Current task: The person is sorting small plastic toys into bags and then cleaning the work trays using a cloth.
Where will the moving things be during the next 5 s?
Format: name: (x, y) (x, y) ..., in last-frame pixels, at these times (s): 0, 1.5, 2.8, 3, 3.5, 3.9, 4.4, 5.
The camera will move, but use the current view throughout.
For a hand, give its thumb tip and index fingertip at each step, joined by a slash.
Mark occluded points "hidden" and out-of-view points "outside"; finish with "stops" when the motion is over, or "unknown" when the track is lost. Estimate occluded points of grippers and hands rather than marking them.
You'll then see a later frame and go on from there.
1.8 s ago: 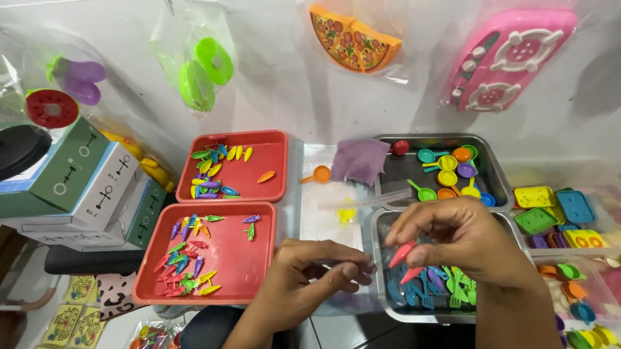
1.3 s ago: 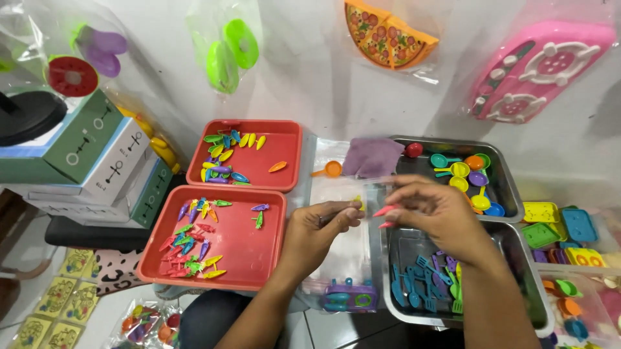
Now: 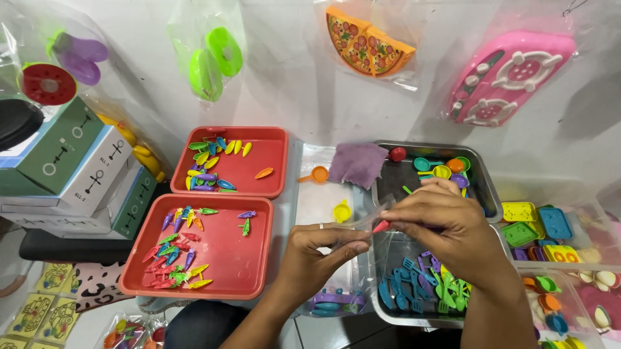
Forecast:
clear plastic bag of toys: (349, 264) (336, 234) (358, 231) (356, 225) (352, 200) (346, 214) (330, 214) (332, 221)
pair of small red toy pieces: (381, 227) (356, 209) (372, 215) (371, 202) (358, 195) (353, 210) (349, 227) hidden
left hand: (366, 251)/(367, 236) (334, 229)/(340, 209) (358, 253)/(358, 224) (349, 238)/(350, 226) (341, 216)/(349, 209) (343, 228)/(344, 201) (336, 221)/(335, 212) (340, 236)/(343, 223)
right hand: (394, 232)/(383, 219) (354, 265)/(350, 258) (377, 225)/(374, 219) (372, 233)/(367, 205) (359, 237)/(356, 221) (353, 243)/(351, 230) (350, 248)/(345, 241) (350, 255)/(338, 240)

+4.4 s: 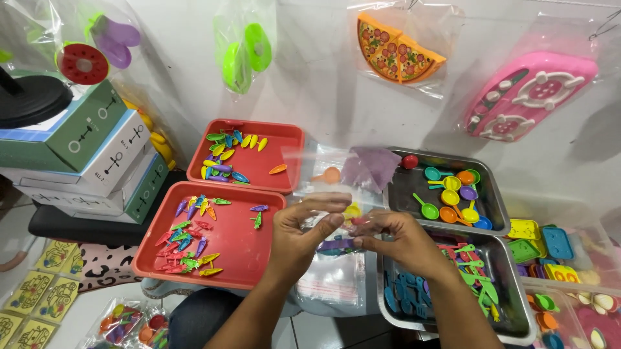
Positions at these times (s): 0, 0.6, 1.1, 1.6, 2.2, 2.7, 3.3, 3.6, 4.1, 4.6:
clear plastic bag of toys: (340, 208) (342, 216) (345, 216) (346, 216) (369, 207) stops
pair of small red toy pieces: (358, 223) hidden hidden hidden (376, 210) (379, 206) (379, 210) (382, 211) (381, 222) (383, 221)
left hand: (347, 216)/(346, 206) (352, 230)/(354, 218) (356, 222)/(357, 217) (352, 218)/(353, 212) (359, 238)/(354, 219) (362, 234)/(356, 216) (361, 234)/(355, 216) (362, 238)/(355, 218) (362, 243)/(356, 222) (368, 241)/(359, 221)
right hand: (356, 244)/(352, 237) (356, 251)/(345, 236) (360, 243)/(357, 213) (355, 242)/(353, 235) (375, 229)/(375, 201) (379, 218)/(374, 211) (394, 218)/(382, 206) (394, 209)/(389, 216) (383, 227)/(382, 226) (388, 224)/(387, 223)

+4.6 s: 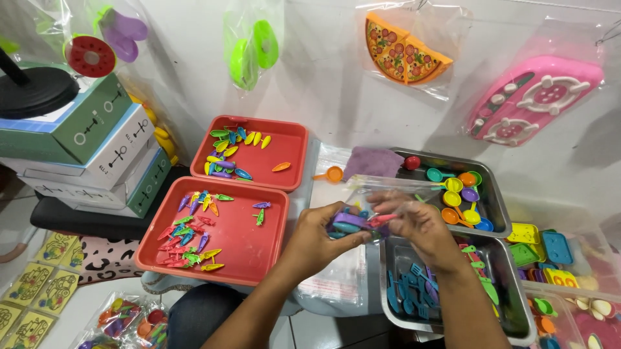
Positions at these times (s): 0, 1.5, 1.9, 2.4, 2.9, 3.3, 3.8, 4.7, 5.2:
clear plastic bag of toys: (369, 208) (376, 215) (372, 214) (374, 216) (368, 214) (372, 216) (361, 211) (325, 239) (326, 237)
pair of small red toy pieces: (380, 220) (381, 227) (376, 226) (380, 235) (374, 238) hidden hidden hidden hidden
left hand: (366, 240)/(357, 221) (369, 250)/(362, 233) (364, 238)/(365, 224) (364, 233)/(367, 223) (358, 224)/(363, 222) (360, 236)/(363, 230) (357, 232)/(362, 207) (324, 204)/(333, 191) (320, 200)/(326, 191)
right hand: (385, 224)/(384, 223) (405, 209)/(401, 203) (392, 217)/(391, 199) (391, 215)/(387, 200) (382, 222)/(381, 197) (404, 206)/(393, 192) (386, 217)/(374, 195) (353, 272)/(349, 228) (371, 219)/(369, 200)

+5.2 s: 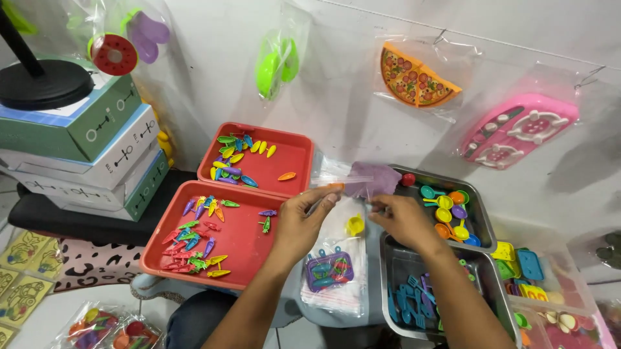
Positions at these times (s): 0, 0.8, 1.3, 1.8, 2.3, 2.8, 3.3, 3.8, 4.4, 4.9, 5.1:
clear plastic bag of toys: (334, 235) (337, 230) (356, 222) (366, 218) (362, 211) (358, 207) (357, 209) (357, 210) (370, 217) (372, 201) (363, 209)
yellow toy pot: (355, 226) (437, 215) (405, 182) (395, 193) (374, 195) (366, 185) (369, 186) (360, 214) (367, 195) (364, 207) (359, 199)
left hand: (335, 198)/(340, 190) (354, 207)/(355, 201) (370, 216)/(368, 205) (374, 218)/(371, 202) (368, 211)/(369, 192) (354, 194)/(358, 180) (353, 192)/(358, 184) (365, 201)/(368, 182) (366, 219)/(368, 204) (366, 224)/(364, 216) (359, 212)/(365, 202)
right hand: (372, 220)/(369, 202) (457, 224)/(455, 212) (405, 210)/(413, 193) (395, 216)/(397, 205) (384, 210)/(407, 170) (370, 218)/(365, 215) (363, 224)/(359, 215) (358, 230)/(357, 228) (382, 209)/(382, 187) (386, 208)/(384, 200) (367, 225)/(362, 193)

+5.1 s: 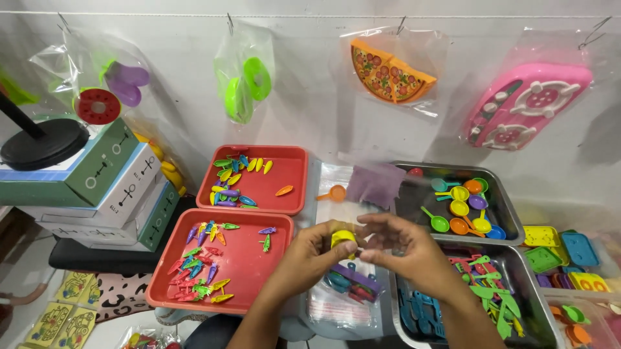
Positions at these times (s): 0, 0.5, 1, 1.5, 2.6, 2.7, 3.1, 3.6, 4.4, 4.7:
clear plastic bag of toys: (359, 242) (344, 243) (351, 246) (328, 233) (340, 259) (346, 266) (351, 249) (359, 236) (367, 249) (349, 240)
yellow toy pot: (343, 240) (331, 241) (342, 241) (307, 226) (331, 248) (338, 257) (337, 266) hidden hidden (337, 264)
orange toy pan: (336, 194) (336, 194) (336, 194) (336, 194) (401, 254) (393, 259) (375, 249) (427, 218) (384, 241) (359, 224)
left hand: (352, 248)/(361, 234) (338, 234)/(347, 227) (356, 259)/(352, 221) (329, 234)/(321, 209) (342, 261)/(343, 236) (347, 275)/(354, 247) (353, 234)/(363, 222) (366, 246)/(369, 238) (374, 256)/(378, 241) (344, 227)/(356, 219)
right hand: (365, 260)/(359, 222) (358, 267)/(349, 245) (366, 255)/(359, 245) (369, 219)/(367, 209) (424, 239)/(416, 239) (411, 252)/(401, 246) (379, 243)/(372, 237) (460, 241)/(462, 231) (392, 242)/(379, 235) (365, 245)/(383, 184)

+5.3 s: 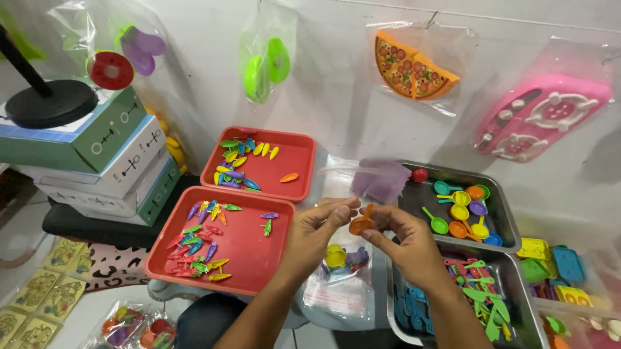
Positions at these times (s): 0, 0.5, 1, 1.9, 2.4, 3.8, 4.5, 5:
clear plastic bag of toys: (351, 228) (369, 224) (371, 233) (366, 220) (362, 209) (360, 203) (370, 227) (357, 227)
yellow toy pot: (335, 256) (351, 252) (348, 258) (350, 224) (349, 236) (341, 228) (355, 227) (340, 235)
orange toy pan: (362, 225) (375, 218) (376, 230) (374, 230) (371, 236) (365, 233) (376, 234) (358, 235)
left hand: (347, 212)/(357, 203) (361, 244)/(366, 235) (365, 246)/(369, 239) (361, 234)/(364, 219) (352, 218)/(362, 211) (335, 207)/(311, 172) (342, 221)/(341, 208) (344, 220)/(344, 215)
right hand: (367, 237)/(365, 212) (380, 228)/(380, 207) (382, 223)/(378, 214) (382, 230)/(379, 216) (387, 226)/(381, 219) (395, 223)/(409, 190) (398, 222)/(397, 215) (380, 242)/(387, 203)

